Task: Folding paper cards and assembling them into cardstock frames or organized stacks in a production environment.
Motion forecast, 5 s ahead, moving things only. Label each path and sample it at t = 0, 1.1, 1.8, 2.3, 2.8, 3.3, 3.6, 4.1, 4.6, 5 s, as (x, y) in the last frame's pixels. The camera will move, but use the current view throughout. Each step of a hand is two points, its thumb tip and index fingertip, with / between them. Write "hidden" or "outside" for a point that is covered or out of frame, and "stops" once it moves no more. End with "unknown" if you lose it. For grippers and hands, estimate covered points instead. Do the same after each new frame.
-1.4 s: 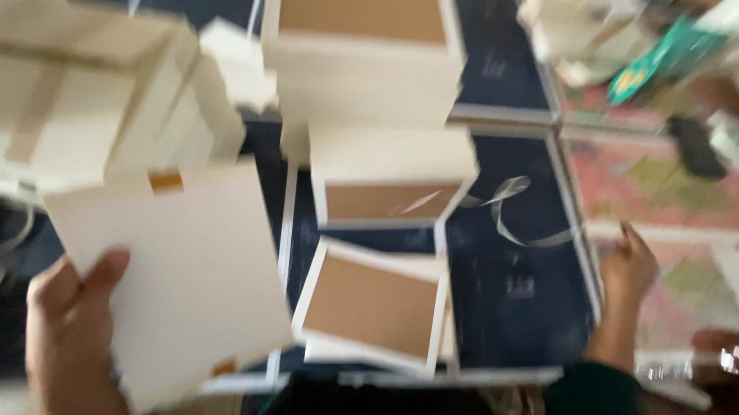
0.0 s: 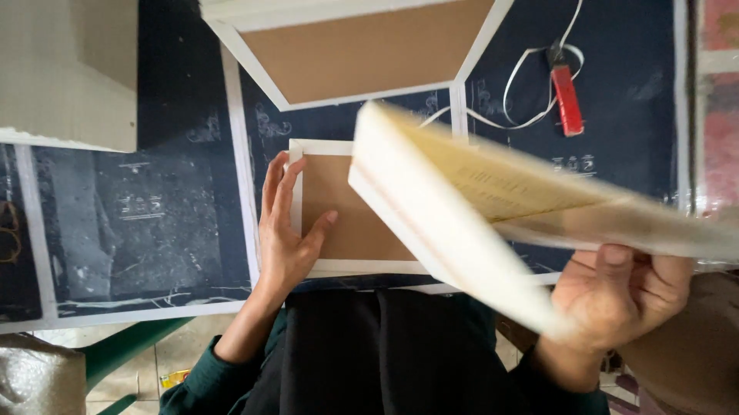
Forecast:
cream folded card with patterned band: (497, 219) (428, 249) (405, 241) (400, 227) (404, 222) (406, 220) (407, 221) (405, 224) stops
left hand: (329, 213)/(301, 162) (317, 242)/(318, 240) (317, 231)/(298, 189) (314, 217)/(303, 182) (316, 216)/(305, 182) (318, 217)/(307, 182) (318, 216)/(308, 182) (323, 216)/(314, 183) (334, 302)/(311, 184) (332, 198)/(295, 159)
right hand: (612, 251)/(628, 221) (526, 242)/(530, 238) (500, 224)/(522, 189) (492, 211)/(492, 183) (489, 210)/(491, 181) (490, 208)/(493, 179) (490, 207)/(491, 179) (485, 212)/(482, 180) (473, 277)/(483, 186) (498, 212)/(499, 175)

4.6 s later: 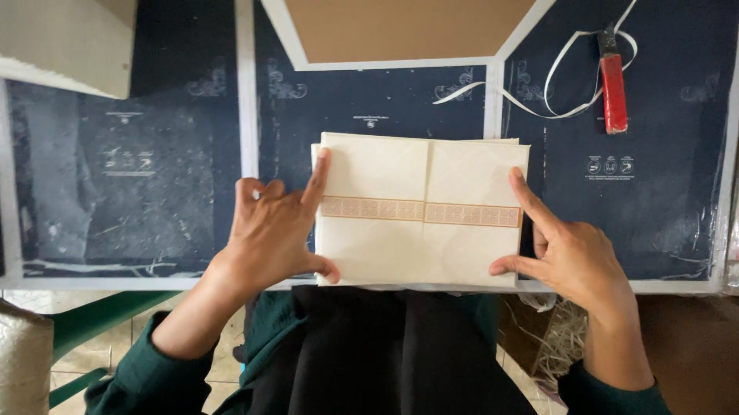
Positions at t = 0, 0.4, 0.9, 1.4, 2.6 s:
brown board with white border: (404, 25) (404, 25) outside (322, 7) (410, 206)
red utility knife: (613, 86) (613, 86) (630, 97) (674, 99) (521, 228)
left hand: (339, 285)/(326, 151) (353, 166)/(317, 115) outside outside/(172, 6) (320, 207)/(298, 160)
right hand: (493, 272)/(515, 173) (531, 202)/(536, 161) (628, 122)/(648, 106) (612, 101)/(675, 91) (512, 219)/(517, 213)

